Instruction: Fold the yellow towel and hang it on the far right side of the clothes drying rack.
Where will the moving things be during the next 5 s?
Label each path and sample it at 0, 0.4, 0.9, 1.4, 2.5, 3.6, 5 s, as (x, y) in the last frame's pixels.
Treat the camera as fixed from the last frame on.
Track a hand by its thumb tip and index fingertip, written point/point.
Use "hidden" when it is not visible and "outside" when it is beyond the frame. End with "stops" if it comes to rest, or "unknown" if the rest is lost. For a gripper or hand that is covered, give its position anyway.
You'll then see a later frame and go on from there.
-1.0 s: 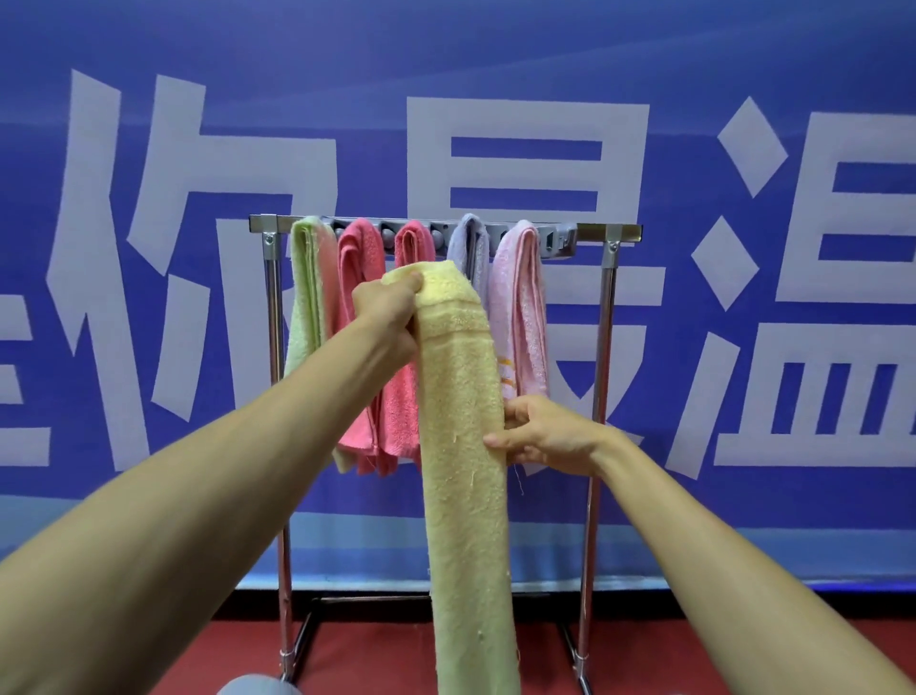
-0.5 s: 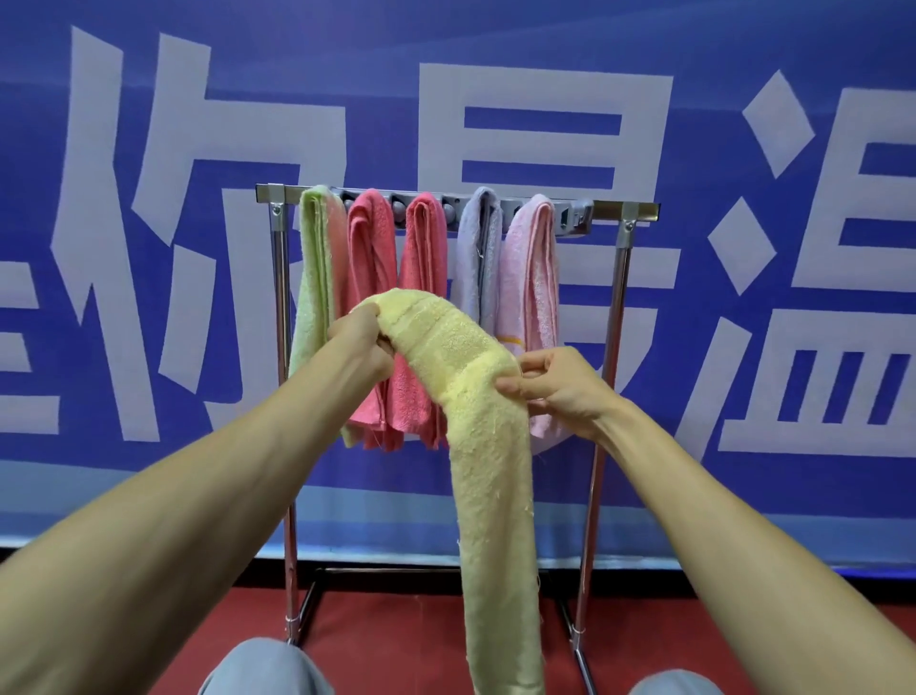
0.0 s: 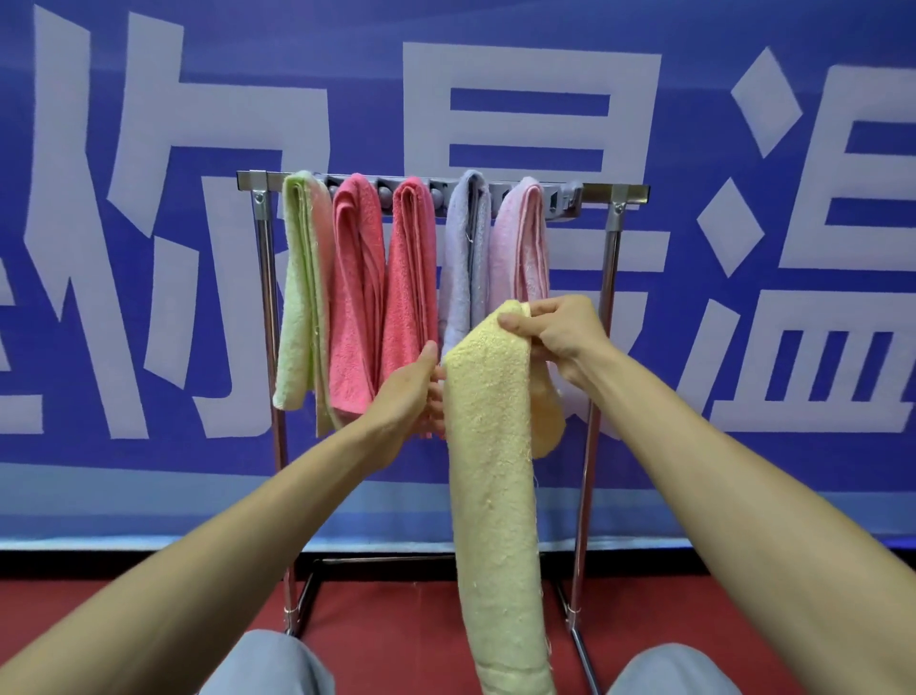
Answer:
yellow towel: (491, 466) (507, 461) (487, 456) (457, 442) (473, 446) (589, 377) (570, 302)
left hand: (438, 343)/(453, 381) (492, 344)/(496, 349) (448, 315)/(443, 319) (424, 318)/(423, 321) (496, 316)/(498, 328) (595, 296)/(603, 305) (562, 223)/(562, 239)
right hand: (494, 323)/(507, 319) (525, 316)/(525, 325) (504, 338)/(492, 357) (481, 341)/(474, 343) (552, 328)/(560, 345) (639, 210)/(631, 234) (570, 216)/(574, 227)

